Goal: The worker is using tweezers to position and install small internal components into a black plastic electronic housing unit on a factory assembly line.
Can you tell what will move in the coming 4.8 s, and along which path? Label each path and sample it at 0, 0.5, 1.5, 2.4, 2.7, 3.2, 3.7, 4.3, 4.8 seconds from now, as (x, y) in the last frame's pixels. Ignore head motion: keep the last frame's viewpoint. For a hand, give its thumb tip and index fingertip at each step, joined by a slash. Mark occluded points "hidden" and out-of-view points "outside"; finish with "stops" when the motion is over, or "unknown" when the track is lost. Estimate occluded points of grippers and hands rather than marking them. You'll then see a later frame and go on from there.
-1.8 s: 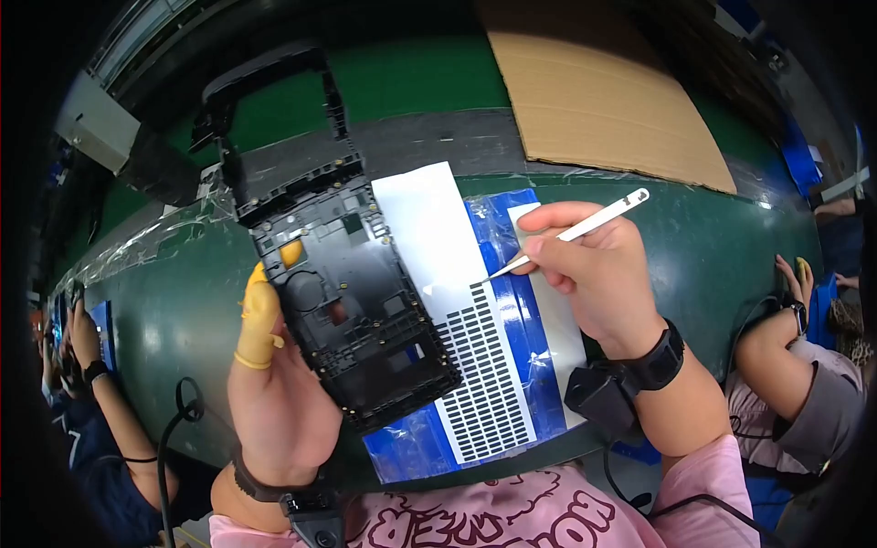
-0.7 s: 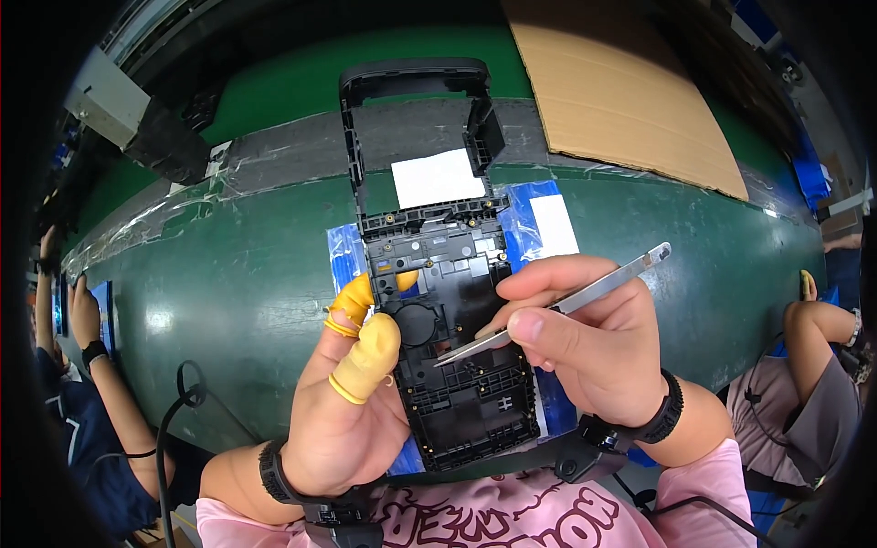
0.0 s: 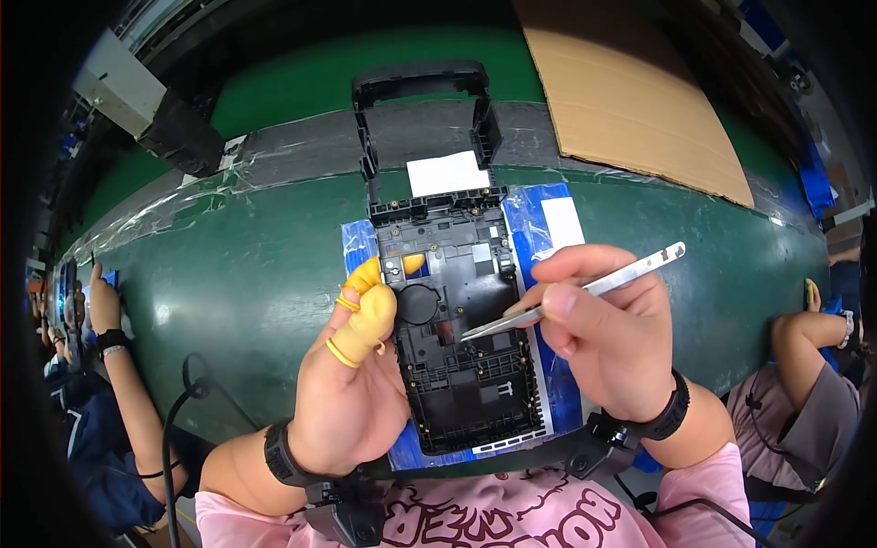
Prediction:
metal tweezers: (578, 292) (557, 306) (625, 211) (600, 237) (603, 221) (585, 210) (568, 199) (574, 207) (581, 210)
black plastic housing: (447, 271) (445, 289) (370, 34) stops
left hand: (380, 289)/(410, 254) (378, 292)/(419, 272) (364, 54)/(352, 37) (348, 256)/(354, 219) (340, 251)/(343, 213) (318, 218)/(302, 177) (323, 200)/(317, 168) (329, 210)/(319, 177) outside/(536, 276)
right hand: (552, 299)/(537, 269) (515, 321)/(500, 284) (605, 199)/(593, 189) (564, 244)/(559, 227) (582, 224)/(567, 209) (559, 210)/(549, 210) (556, 193)/(545, 195) (549, 209)/(534, 207) (562, 212)/(550, 207)

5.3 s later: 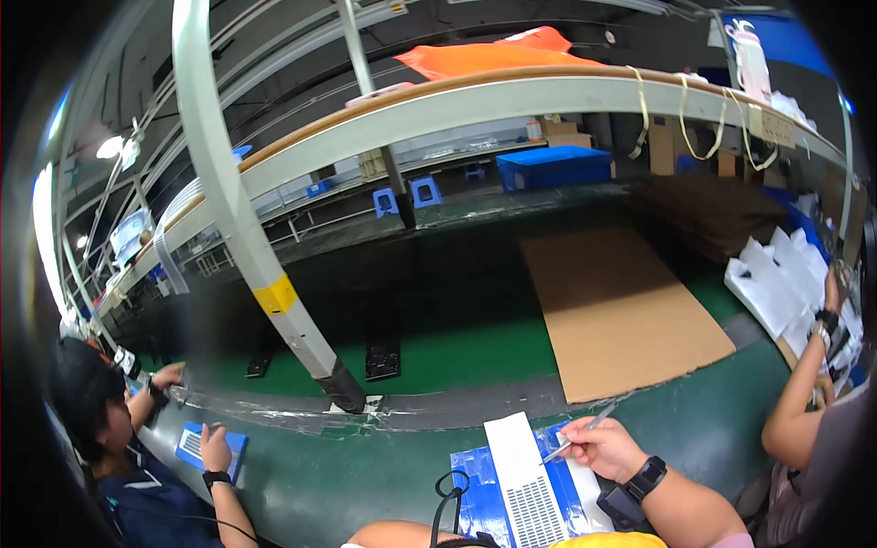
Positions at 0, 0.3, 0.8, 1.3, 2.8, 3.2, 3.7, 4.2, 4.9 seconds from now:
metal tweezers: (580, 433) (580, 435) (575, 434) (580, 434) (602, 421) (569, 466) stops
black plastic housing: (839, 267) (839, 267) (839, 267) (839, 267) (495, 410) (509, 449) stops
left hand: outside/(575, 492) outside/(491, 467) outside outside (447, 407)/(464, 401) (483, 460)/(497, 448) (482, 466)/(491, 453) unknown
right hand: (572, 434)/(565, 434) (574, 436)/(568, 436) (564, 435)/(558, 437) (569, 436)/(563, 437) (580, 425)/(578, 421) (548, 475)/(546, 460) (548, 483)/(547, 465) (548, 482)/(545, 465) (549, 475)/(547, 461)

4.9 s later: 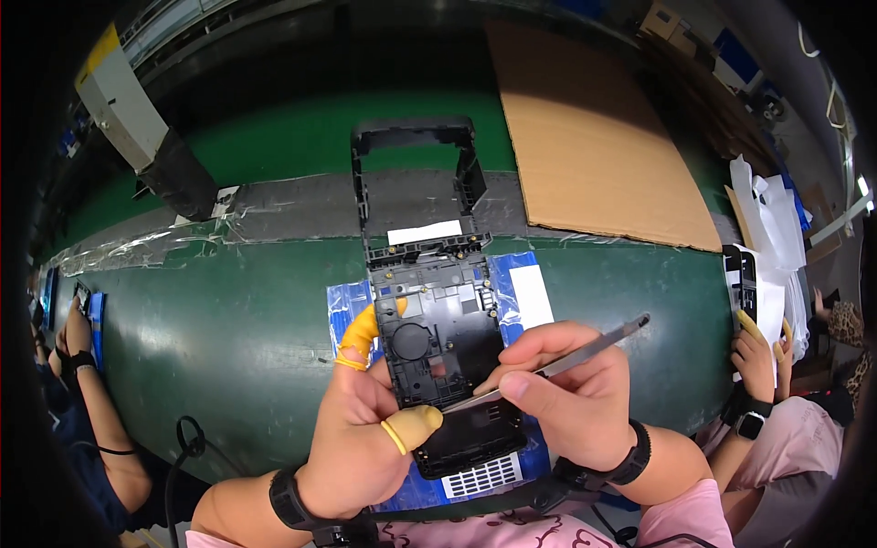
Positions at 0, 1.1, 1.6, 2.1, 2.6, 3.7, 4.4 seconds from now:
metal tweezers: (551, 367) (557, 309) (585, 319) (559, 353) (555, 364) stops
black plastic housing: (434, 308) (346, 284) (400, 307) (465, 343) (455, 342) (452, 351) (454, 355)
left hand: (440, 417)/(395, 299) (265, 291)/(296, 250) (343, 311)/(365, 271) (409, 362)/(422, 308) (408, 364)/(419, 308) (398, 357)/(426, 311) (408, 362)/(415, 302)
right hand: (515, 375)/(512, 342) (513, 324)/(508, 314) (559, 325)/(548, 301) (525, 371)/(515, 340) (518, 382)/(510, 349) (511, 378)/(504, 349) (521, 371)/(511, 341)

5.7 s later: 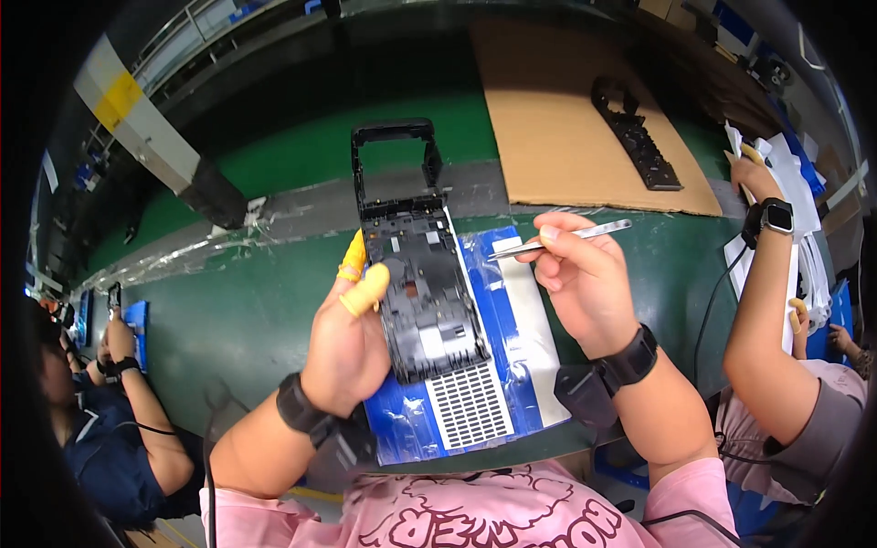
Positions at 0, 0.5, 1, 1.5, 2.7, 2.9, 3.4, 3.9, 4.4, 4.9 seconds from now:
metal tweezers: (559, 240) (561, 232) (648, 274) (634, 334) (522, 280) (520, 284) (498, 331) (496, 336) (494, 340) (490, 340)
black plastic housing: (414, 263) (412, 104) stops
black plastic housing: (639, 141) (639, 141) (635, 143) (632, 146) (341, 280) (345, 270) (393, 290) (389, 295) stops
left hand: (386, 267)/(390, 225) (508, 101)/(493, 78) (607, 121)/(596, 122) (621, 143)/(599, 137) (305, 300)/(312, 262) (316, 302)/(321, 257) (358, 311)/(363, 270) (370, 330)/(370, 276) stops
right hand: (552, 231)/(541, 223) (563, 222)/(555, 214) (660, 275)/(631, 267) (653, 350)/(619, 352) (486, 292)/(483, 278) (490, 293)/(487, 277) (475, 343)/(467, 313) unknown

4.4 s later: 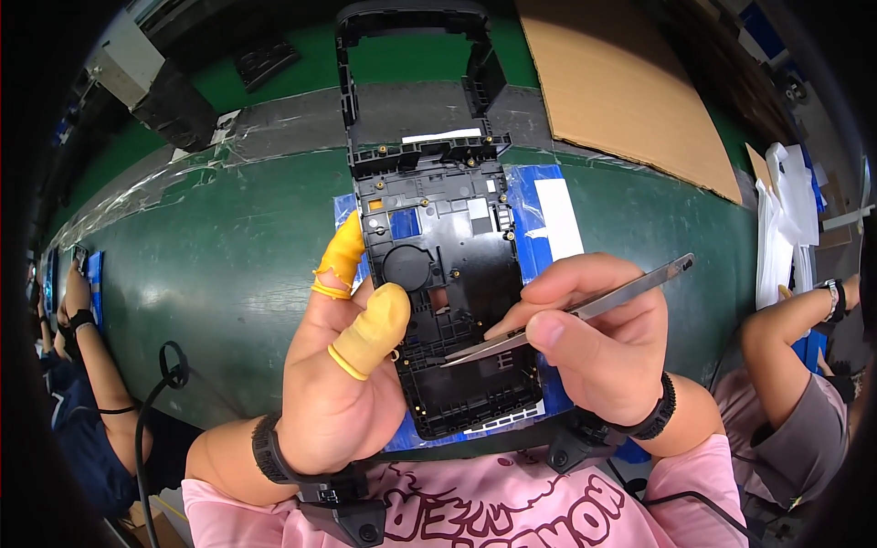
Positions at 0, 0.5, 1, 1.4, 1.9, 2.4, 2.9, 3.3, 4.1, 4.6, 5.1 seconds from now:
metal tweezers: (573, 314) (568, 313) (576, 313) (584, 238) (578, 236) (593, 281) (566, 290) (562, 289) (585, 261) (620, 195) (589, 211)
black plastic housing: (441, 236) (437, 241) (440, 235) (324, 156) (344, 186) (414, 235) (441, 241) (441, 240) (459, 249) (450, 0) (450, 0)
left hand: (389, 290)/(387, 210) (388, 290)/(386, 210) (447, 357)/(383, 211) (226, 265)/(245, 168) (244, 217)/(283, 169) (359, 241)/(380, 199) (388, 266)/(406, 215) (377, 262)/(410, 220) (428, 290)/(417, 205) (342, 11)/(322, 7) (279, 167)/(282, 131)
right hand: (533, 333)/(523, 292) (532, 329)/(522, 289) (530, 331)/(519, 293) (551, 243)/(546, 218) (535, 247)/(527, 226) (566, 284)/(559, 240) (534, 298)/(526, 254) (533, 289)/(524, 243) (566, 255)/(557, 218) (598, 185)/(590, 167) (556, 218)/(550, 194)

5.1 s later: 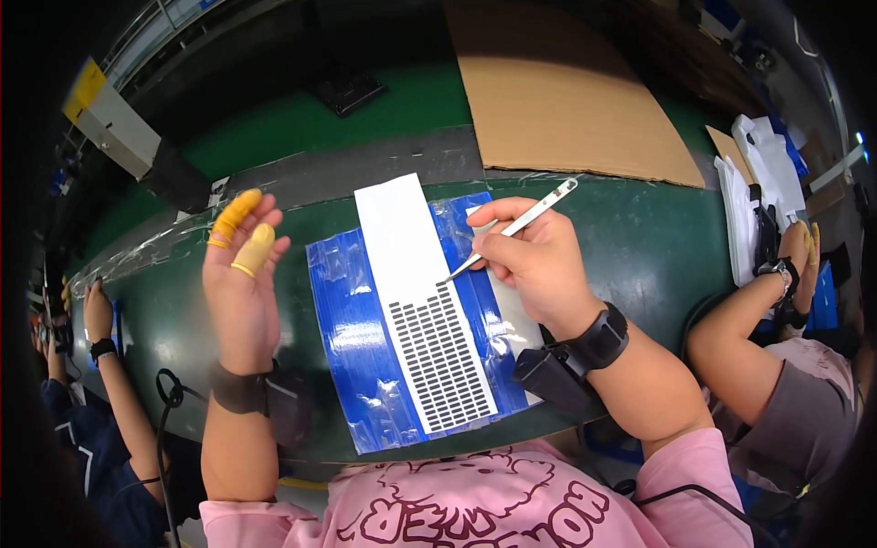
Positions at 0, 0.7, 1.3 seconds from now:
left hand: (261, 230)/(261, 201) (338, 265)/(332, 225) (362, 298)/(372, 260)
right hand: (483, 240)/(476, 221) (495, 220)/(487, 214) (494, 216)/(485, 215)

